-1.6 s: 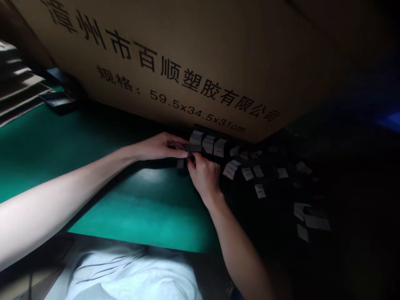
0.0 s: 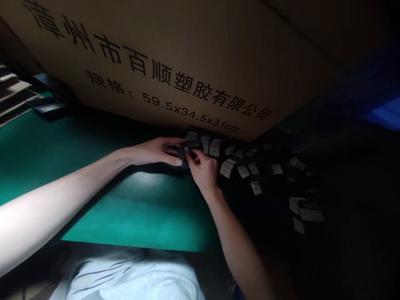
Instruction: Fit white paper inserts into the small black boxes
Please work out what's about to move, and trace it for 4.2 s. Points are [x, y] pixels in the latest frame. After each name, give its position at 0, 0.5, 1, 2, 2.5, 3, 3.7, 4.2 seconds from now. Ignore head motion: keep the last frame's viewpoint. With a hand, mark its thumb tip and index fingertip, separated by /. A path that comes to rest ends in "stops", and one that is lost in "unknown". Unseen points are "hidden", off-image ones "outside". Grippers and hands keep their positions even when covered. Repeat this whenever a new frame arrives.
left hand: [182, 163]/[190, 142] [183, 164]/[192, 143] [183, 166]/[193, 145] [181, 161]/[190, 142] [177, 156]/[188, 140] stops

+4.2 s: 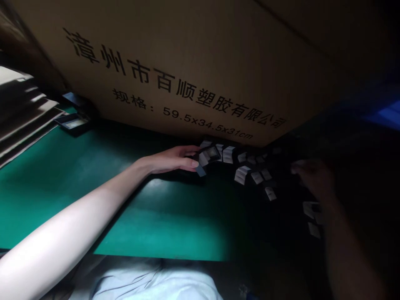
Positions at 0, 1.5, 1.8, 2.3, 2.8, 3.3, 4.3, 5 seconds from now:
small black hinged box: [207, 158] [197, 143] [201, 147] [205, 156] stops
white folded insert: [297, 167] [223, 165] [226, 164] [222, 167] [216, 168] [215, 168] [212, 166] [211, 165]
left hand: [199, 166]/[207, 150] [188, 146]/[195, 129] [192, 157]/[201, 137] [195, 168]/[205, 145] [197, 161]/[203, 144] [196, 160]/[203, 144] [198, 170]/[206, 149] [199, 170]/[205, 147]
right hand: [293, 166]/[304, 165] [214, 171]/[213, 158] [215, 170]/[217, 156] [211, 169]/[215, 166] [204, 174]/[206, 159] [210, 174]/[202, 162] [206, 172]/[203, 169] [205, 172]/[205, 168]

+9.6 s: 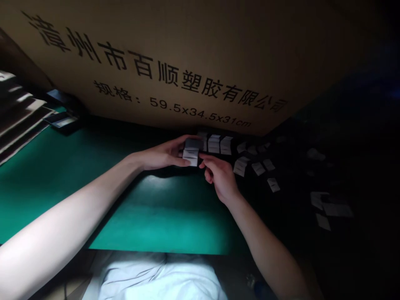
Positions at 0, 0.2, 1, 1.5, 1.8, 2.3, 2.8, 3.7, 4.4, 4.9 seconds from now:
small black hinged box: [192, 152] [192, 152] [191, 155] [190, 157] [190, 157] [191, 153] [191, 153] [191, 158] stops
white folded insert: [191, 158] [191, 159] [189, 163] [187, 165] [187, 165] [190, 158] [190, 158] [189, 166] [189, 169] [189, 169]
left hand: [192, 165]/[202, 139] [192, 165]/[203, 140] [192, 160]/[201, 145] [192, 159]/[201, 147] [192, 160]/[202, 147] [191, 165]/[201, 143] [191, 165]/[201, 144] [192, 161]/[201, 148] stops
right hand: [204, 159]/[198, 156] [200, 161]/[195, 155] [193, 159]/[195, 172] [191, 161]/[193, 174] [192, 160]/[193, 173] [190, 163]/[192, 171] [191, 164]/[192, 170] stops

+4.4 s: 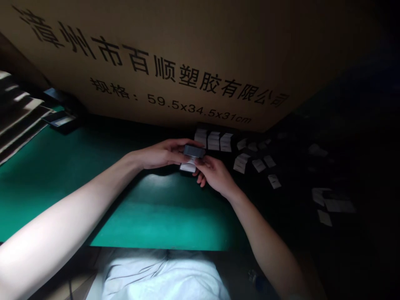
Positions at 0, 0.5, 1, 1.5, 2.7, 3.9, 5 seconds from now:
small black hinged box: [191, 158] [191, 158] [191, 157] [191, 159] [190, 157] [181, 151] [180, 152]
white folded insert: [188, 167] [188, 167] [188, 166] [187, 168] [187, 165] [179, 156] [178, 156]
left hand: [192, 162]/[203, 147] [193, 163]/[203, 146] [193, 163]/[202, 147] [191, 165]/[202, 149] [193, 157]/[201, 148] [191, 146]/[192, 146] [190, 146]/[193, 144]
right hand: [191, 158]/[192, 167] [191, 158]/[193, 166] [190, 159]/[192, 166] [190, 165]/[191, 169] [191, 161]/[191, 169] [192, 250]/[181, 211] [271, 187]/[265, 181]

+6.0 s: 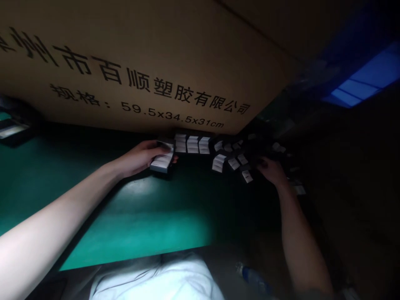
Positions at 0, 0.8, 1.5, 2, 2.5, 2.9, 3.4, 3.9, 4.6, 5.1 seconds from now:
small black hinged box: [162, 158] [163, 157] [166, 157] [165, 155] [167, 157] [167, 158] [166, 155] [171, 163] [171, 163] [167, 165]
white folded insert: [161, 163] [161, 163] [164, 161] [164, 159] [165, 162] [166, 163] [165, 159] [170, 169] [170, 171] [165, 172]
white flat printed insert: hidden hidden [270, 161] [183, 152] [187, 156] [184, 158] [183, 156] [175, 156] [172, 158] [168, 154]
left hand: [171, 151]/[174, 149] [171, 152]/[174, 151] [171, 153]/[175, 148] [171, 146]/[175, 145] [166, 135]/[176, 149] [167, 136]/[174, 150] [163, 132]/[174, 148] [170, 146]/[172, 159] [177, 161]/[179, 158] [177, 160]/[175, 160]
right hand: [256, 164]/[255, 160] [261, 157]/[264, 160] [272, 157]/[274, 159] [189, 161]/[184, 158] [192, 156]/[194, 142] [190, 157]/[185, 148] [185, 157]/[185, 154] [182, 164]/[177, 166] [183, 163]/[171, 157] [179, 166]/[169, 154]

